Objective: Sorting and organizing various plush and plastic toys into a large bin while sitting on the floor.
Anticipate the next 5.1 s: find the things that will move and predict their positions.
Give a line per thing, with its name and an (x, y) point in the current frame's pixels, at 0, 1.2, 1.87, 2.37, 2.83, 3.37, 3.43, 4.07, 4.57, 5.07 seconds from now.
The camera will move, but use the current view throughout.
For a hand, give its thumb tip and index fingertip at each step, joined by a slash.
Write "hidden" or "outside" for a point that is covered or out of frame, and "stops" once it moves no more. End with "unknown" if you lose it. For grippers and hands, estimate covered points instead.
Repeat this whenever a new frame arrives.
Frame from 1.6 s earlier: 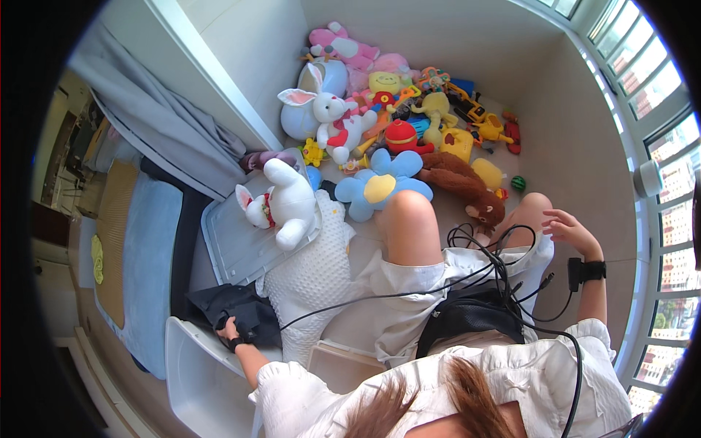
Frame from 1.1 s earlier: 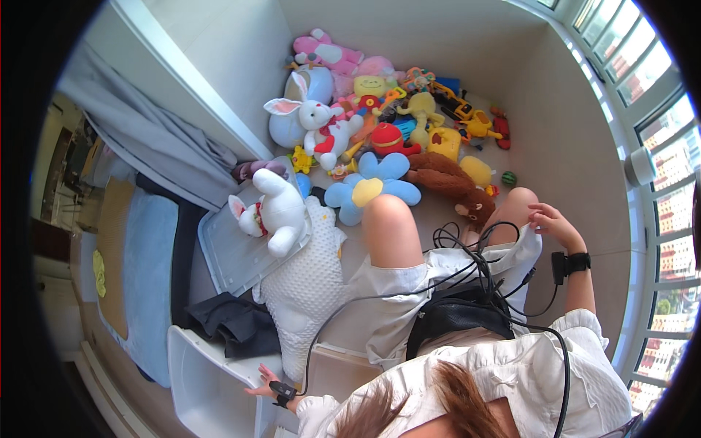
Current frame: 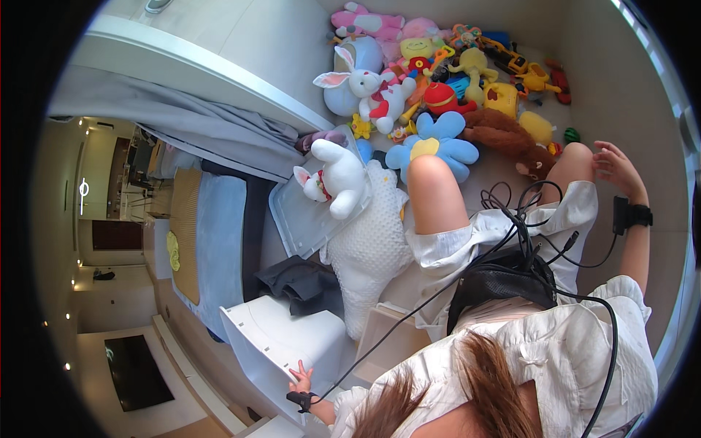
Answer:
large white plastic bin: (283, 356) (318, 245) (306, 236) (289, 245) (277, 258) (286, 254) (285, 254) (269, 234) (265, 193) (263, 192)
left hand: (285, 380)/(307, 372) (271, 290)/(308, 292) (309, 148)/(315, 159) (325, 152)/(341, 175) (330, 197)/(341, 190) (305, 370)/(294, 371) (315, 369)/(302, 376) (329, 350)/(319, 346) (293, 311)/(285, 308) (295, 318)/(286, 314)
right hand: (604, 149)/(596, 145) (593, 149)/(584, 145) (592, 151)/(584, 147) (537, 80)/(525, 79) (302, 165)/(312, 134) (328, 153)/(330, 151) (331, 153)/(332, 151) (338, 114)/(337, 112) (336, 84)/(339, 79) (340, 69)/(347, 73)

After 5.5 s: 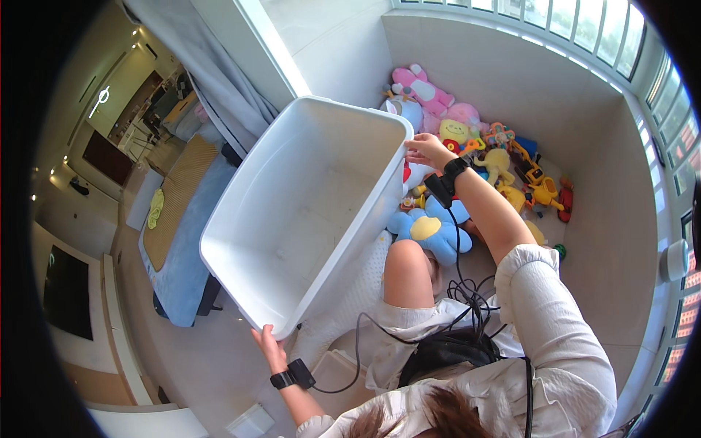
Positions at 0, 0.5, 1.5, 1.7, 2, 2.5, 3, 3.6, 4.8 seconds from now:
large white plastic bin: (307, 214) (314, 223) (308, 215) (305, 213) (303, 215) (295, 226) (350, 230) (415, 204) (402, 205)
white goose plush: (353, 296) (353, 296) (353, 296) (353, 296) (353, 296) (353, 296) (353, 296) (326, 312) (318, 306)
left hand: (270, 327)/(259, 320) (284, 342)/(281, 333) (294, 326)/(304, 319) (290, 326)/(301, 320) (310, 306)/(321, 306) (349, 326)/(342, 298) (330, 328)/(320, 302) (358, 292)/(339, 274) (333, 305)/(340, 299)
right hand: (404, 141)/(406, 143) (412, 170)/(413, 167) (563, 227)/(560, 225) (558, 205)/(545, 202) (370, 236)/(383, 239) (365, 262)/(361, 253) (472, 252)/(464, 243) (537, 254)/(519, 259) (519, 279)/(507, 273)

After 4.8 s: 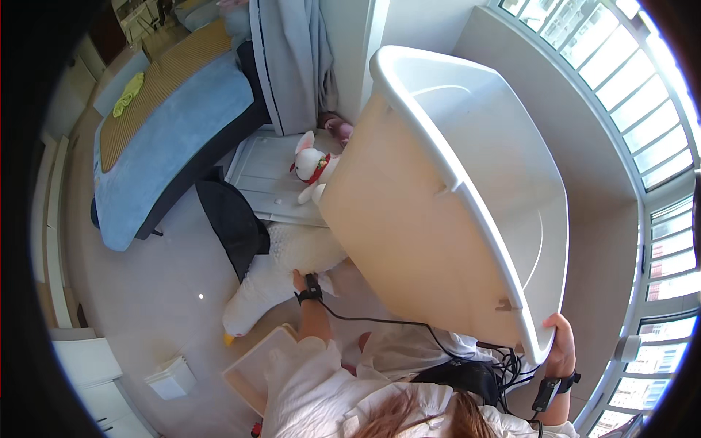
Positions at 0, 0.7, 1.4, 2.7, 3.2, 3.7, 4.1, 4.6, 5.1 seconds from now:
large white plastic bin: (451, 203) (461, 195) (459, 201) (455, 205) (455, 202) (453, 251) (440, 270) (413, 293) (380, 309)
white goose plush: (283, 268) (228, 299) (257, 311) stops
white rabbit plush with red collar: (315, 170) (315, 170) (315, 170) (212, 255) (221, 337) (297, 410) stops
left hand: (295, 269)/(303, 264) (198, 327)/(205, 323) (333, 226)/(332, 220) (210, 275)/(213, 277) (201, 312)/(205, 306) (306, 312)/(287, 285) (262, 345)/(247, 316) (239, 361)/(225, 335) (237, 377)/(217, 348)
right hand: (546, 322)/(531, 311) (553, 311)/(532, 299) (546, 323)/(532, 310) (531, 331)/(514, 322) (505, 325)/(493, 302) (416, 335)/(423, 300) (357, 350)/(380, 314) (337, 366)/(351, 337) (368, 336)/(380, 325)

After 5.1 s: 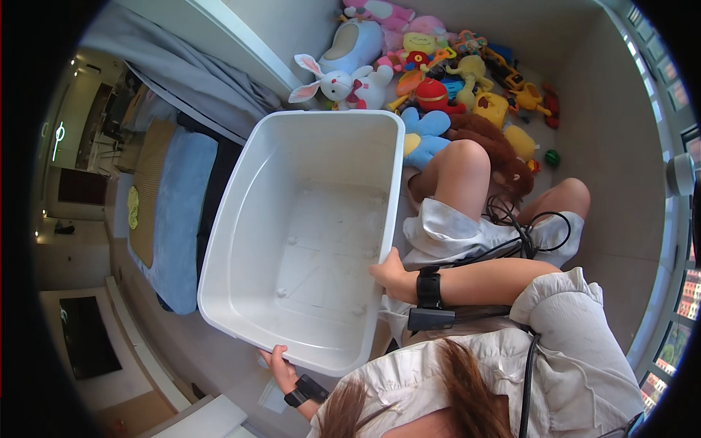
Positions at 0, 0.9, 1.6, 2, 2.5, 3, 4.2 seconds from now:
large white plastic bin: (305, 239) (321, 211) (331, 202) (332, 205) (322, 161) stops
left hand: (281, 348)/(264, 333) (290, 314)/(279, 301) (320, 309)/(300, 297) (313, 317)/(297, 303) (286, 296)/(271, 281) (330, 236)/(331, 191) (188, 194)/(98, 136)
right hand: (372, 270)/(385, 255) (389, 241)/(391, 227) (400, 233)/(405, 232) (413, 174)/(412, 166) (630, 351)/(652, 318) unknown

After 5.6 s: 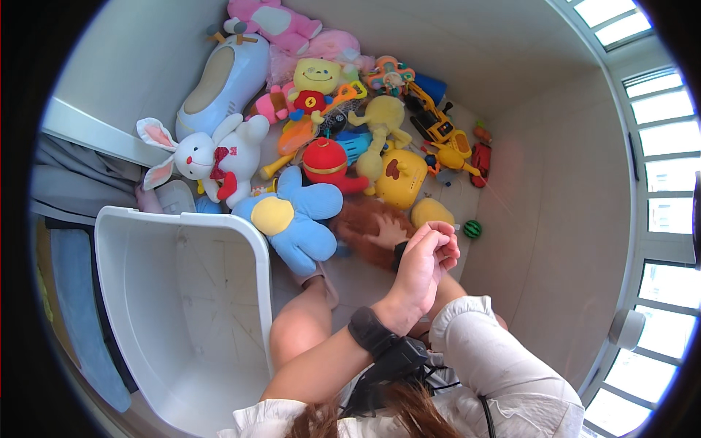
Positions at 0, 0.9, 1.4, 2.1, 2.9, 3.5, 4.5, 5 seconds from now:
blue flower cushion: (287, 218) (284, 218) (289, 229) (572, 265) (101, 345) (199, 313) (203, 297) (203, 297)
brown monkey plush: (370, 228) (380, 241) stops
left hand: (443, 236)/(448, 230) (441, 221)/(443, 217) (443, 215)/(445, 209) (492, 238)/(492, 207) (128, 340)/(139, 325) (188, 309)/(195, 304) outside (263, 146)/(250, 127)
right hand: (368, 238)/(375, 213) (303, 249)/(302, 226) (325, 226)/(331, 223) (593, 336)/(586, 335) (489, 355)/(507, 332) (476, 341)/(508, 313) (470, 342)/(504, 315) (481, 348)/(507, 319)

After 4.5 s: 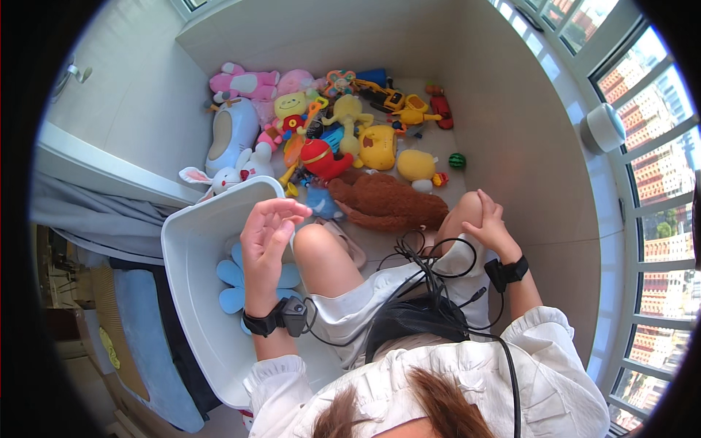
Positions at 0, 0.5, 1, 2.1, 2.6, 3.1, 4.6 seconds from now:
brown monkey plush: (386, 201) (386, 201) (386, 201) (398, 233) (393, 213) (362, 204) (380, 211)
left hand: (286, 221)/(288, 200) (250, 121)/(243, 118) (347, 126)/(348, 122) (332, 131)/(332, 127) (351, 133)/(350, 131) (366, 131)/(368, 128) (328, 117)/(326, 114)
right hand: (465, 227)/(482, 191) (475, 227)/(490, 195) (431, 135)/(435, 129) (395, 269)/(392, 266) (397, 245)/(402, 243) (400, 229)/(396, 227) (451, 139)/(449, 129)

